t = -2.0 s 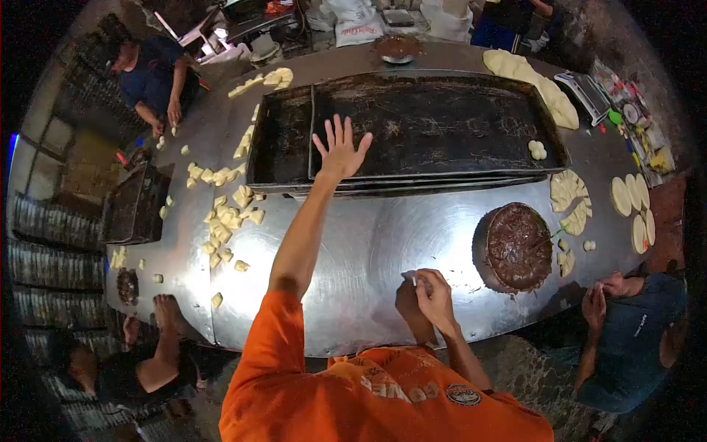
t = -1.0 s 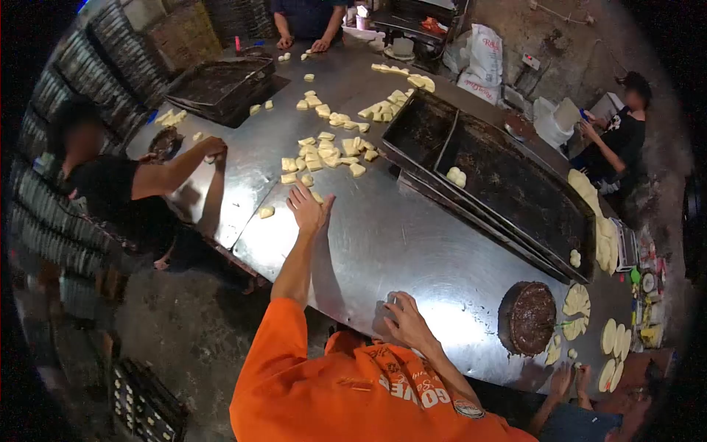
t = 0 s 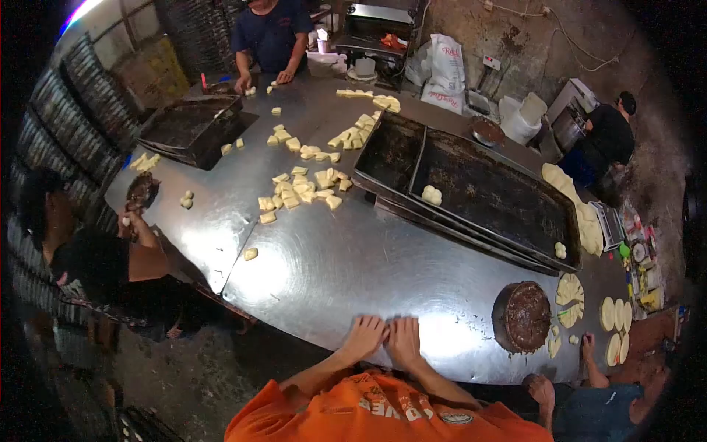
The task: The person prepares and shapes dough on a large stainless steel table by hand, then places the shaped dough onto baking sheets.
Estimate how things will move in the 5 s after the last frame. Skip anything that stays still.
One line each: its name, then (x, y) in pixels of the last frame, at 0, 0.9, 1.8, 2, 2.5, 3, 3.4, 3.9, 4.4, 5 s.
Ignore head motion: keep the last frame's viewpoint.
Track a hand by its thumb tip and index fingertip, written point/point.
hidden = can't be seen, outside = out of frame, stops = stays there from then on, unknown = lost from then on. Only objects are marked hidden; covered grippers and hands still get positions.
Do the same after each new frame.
small dough ball: hidden hidden hidden (406, 319) hidden hidden hidden (427, 309) (452, 328) (469, 311)
small dough ball: hidden (427, 332) (438, 274) (438, 274) (438, 274) (438, 274) (438, 274) (438, 274) (451, 284) (402, 297)
small dough ball: hidden hidden (353, 255) hidden hidden hidden hidden (338, 276) (370, 256) (370, 256)
left hand: (387, 332)/(381, 323) (346, 314)/(343, 306) (356, 260)/(348, 250) (388, 320)/(380, 301) (343, 306)/(338, 302) (313, 297)/(306, 296) (306, 285)/(298, 282) (349, 279)/(347, 270) (449, 289)/(450, 282) (462, 314)/(463, 308)
right hand: (393, 328)/(395, 323) (421, 334)/(427, 327) (396, 304)/(404, 279) (407, 331)/(411, 316) (393, 340)/(394, 332) (418, 333)/(420, 329) (427, 330)/(429, 326) (424, 314)/(431, 306) (445, 321)/(446, 315) (468, 316)/(467, 306)

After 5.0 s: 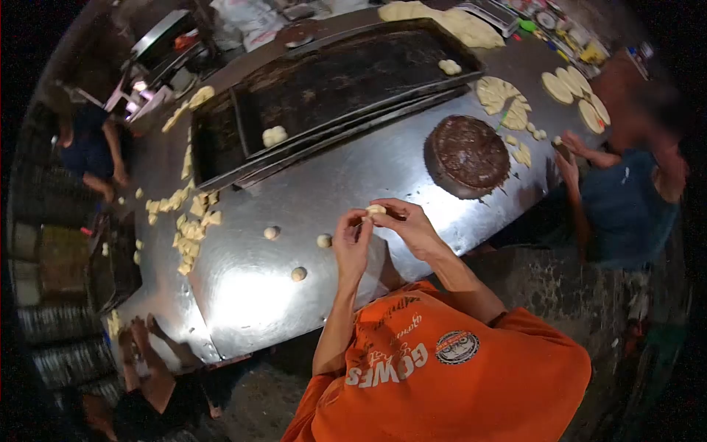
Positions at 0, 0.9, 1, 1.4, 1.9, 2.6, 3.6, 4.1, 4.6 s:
small dough ball: (376, 210) (450, 168) (451, 169) (404, 202) (364, 207) (360, 224) hidden hidden (365, 233)
left hand: (370, 220)/(367, 212) (377, 217)/(376, 209) (375, 216)/(375, 208) (390, 199)/(384, 183) (344, 219)/(343, 193) (354, 237)/(350, 226) (290, 273)/(284, 264) (316, 245)/(305, 235) (313, 246)/(309, 240)
right hand: (376, 218)/(371, 205) (454, 168)/(451, 163) (452, 169)/(449, 164) (418, 193)/(408, 187) (381, 218)/(371, 206) (365, 228)/(364, 216) (357, 247)/(352, 241) (361, 257)/(358, 253) (364, 243)/(358, 226)

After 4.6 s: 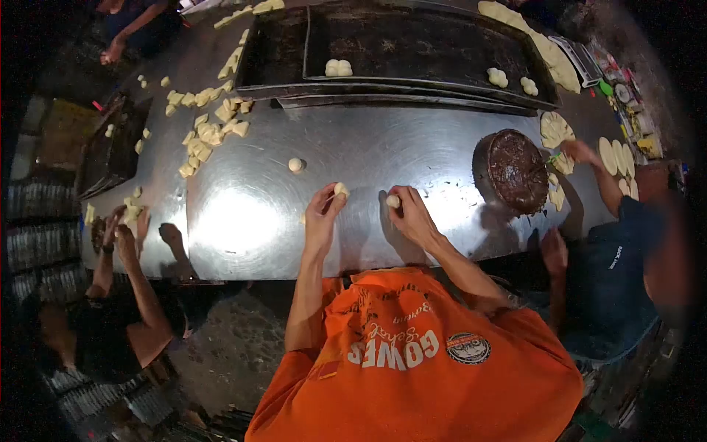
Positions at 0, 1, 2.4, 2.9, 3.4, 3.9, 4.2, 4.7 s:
small dough ball: (392, 201) (383, 184) stops
small dough ball: (340, 190) (455, 200) (403, 181) (376, 195) (342, 217) (356, 215) (365, 213) (380, 211)
left hand: (342, 194)/(337, 186) (441, 214)/(438, 200) (387, 181)/(385, 155) (375, 203)/(377, 191) (320, 230)/(302, 214) (289, 242)/(286, 230) (310, 227)/(307, 209) (298, 219)/(292, 210)
right hand: (391, 211)/(392, 192) (464, 202)/(460, 192) (417, 195)/(414, 177) (388, 199)/(387, 190) (343, 210)/(341, 205) (340, 240)/(337, 232) (340, 233)/(337, 227) (376, 219)/(377, 201)

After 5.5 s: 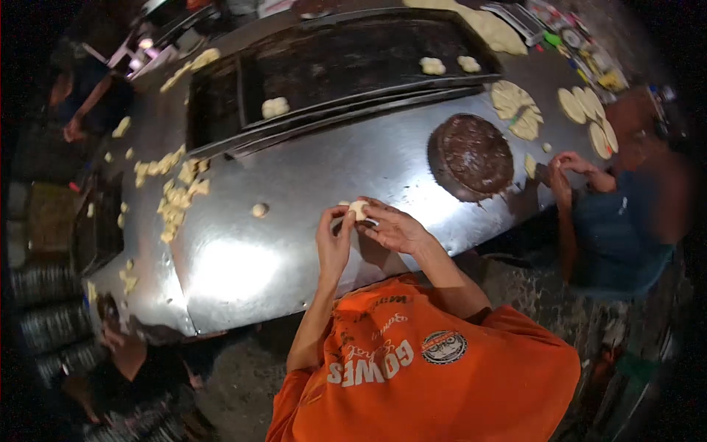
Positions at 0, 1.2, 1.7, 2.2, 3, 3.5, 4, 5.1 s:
small dough ball: (358, 209) (392, 204) (336, 214) (309, 226) hidden hidden (337, 240) hidden
small dough ball: (260, 210) (260, 210) (260, 210) (260, 210) (260, 210) (260, 210) (276, 215) (388, 213)
left hand: (350, 213)/(349, 209) (373, 203)/(368, 182) (313, 222)/(321, 197) (310, 235)/(309, 217) (258, 280)/(239, 273) (252, 233)/(246, 225) (277, 216)/(275, 215) (390, 224)/(385, 215)
right hand: (371, 206)/(361, 200) (406, 197)/(394, 190) (352, 215)/(341, 205) (314, 233)/(310, 226) (302, 245)/(297, 240) (308, 259)/(304, 253) (338, 252)/(331, 238) (401, 210)/(388, 204)

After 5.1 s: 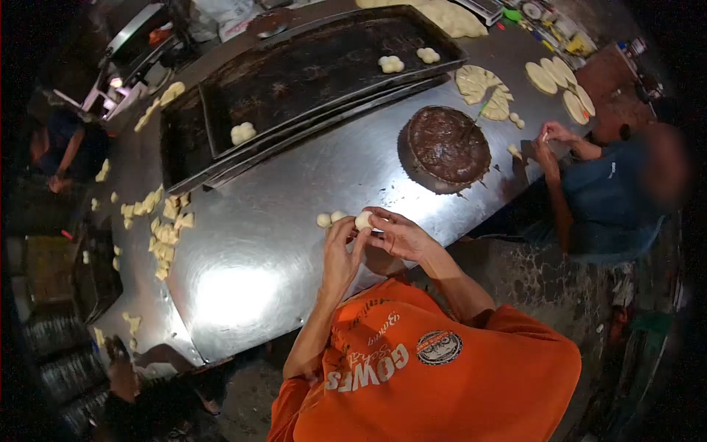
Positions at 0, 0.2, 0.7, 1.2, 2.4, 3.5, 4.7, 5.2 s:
small dough ball: (363, 220) (399, 201) (433, 164) (365, 212) (294, 256) hidden (327, 234) (325, 231)
left hand: (367, 231)/(361, 222) (378, 234)/(368, 215) (359, 229)/(349, 209) (349, 211)/(338, 192) (295, 262)/(293, 246) (241, 313)/(229, 304) (328, 237)/(313, 225) (326, 234)/(315, 213)
right hand: (375, 215)/(363, 211) (402, 199)/(397, 192) (432, 166)/(430, 157) (378, 203)/(369, 197) (304, 254)/(300, 247) (285, 263)/(280, 258) (355, 223)/(356, 218) (345, 229)/(344, 210)

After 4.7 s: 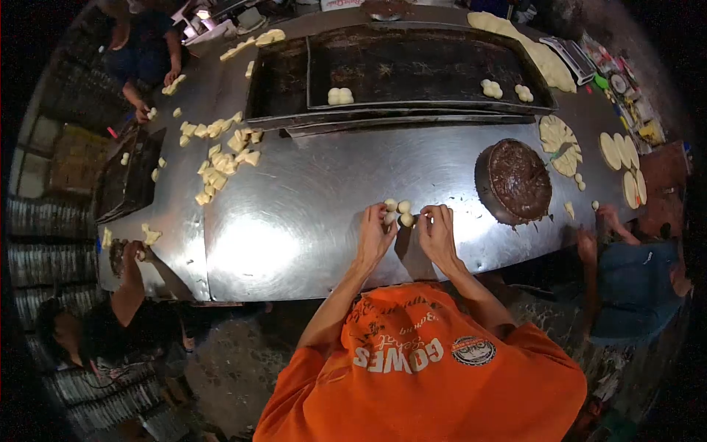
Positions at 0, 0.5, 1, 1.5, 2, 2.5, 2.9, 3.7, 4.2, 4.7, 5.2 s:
small dough ball: (390, 204) (391, 204) (369, 228) (361, 216) (370, 168) (378, 121) (385, 88) stops
small dough ball: (404, 207) (404, 206) (379, 228) (369, 214) (380, 165) (389, 119) (395, 87) stops
small dough ball: (407, 220) (405, 218) (380, 235) (372, 222) (382, 174) (391, 127) (397, 94) stops
small dough ball: (390, 219) (389, 215) (370, 237) (361, 224) (384, 196) (385, 136) (385, 95) stops
cut piece of pale dough: hidden hidden hidden hidden hidden hidden hidden (215, 176) (297, 210) (346, 250) (342, 243)
left hand: (391, 221)/(382, 205) (390, 218)/(387, 195) (372, 244)/(368, 220) (364, 229)/(360, 207) (389, 195)/(391, 186) (416, 94)/(406, 87) (364, 166)/(330, 145) (220, 167)/(215, 179) (298, 220)/(292, 210) (342, 248)/(349, 241) (330, 242)/(336, 235)
right hand: (423, 217)/(425, 213) (408, 220)/(414, 203) (379, 245)/(369, 222) (370, 231)/(363, 210) (415, 210)/(412, 194) (436, 192)/(431, 178) (416, 206)/(410, 196) (340, 243)/(336, 236) (298, 215)/(303, 205) (349, 229)/(343, 230) (343, 238)/(333, 230)

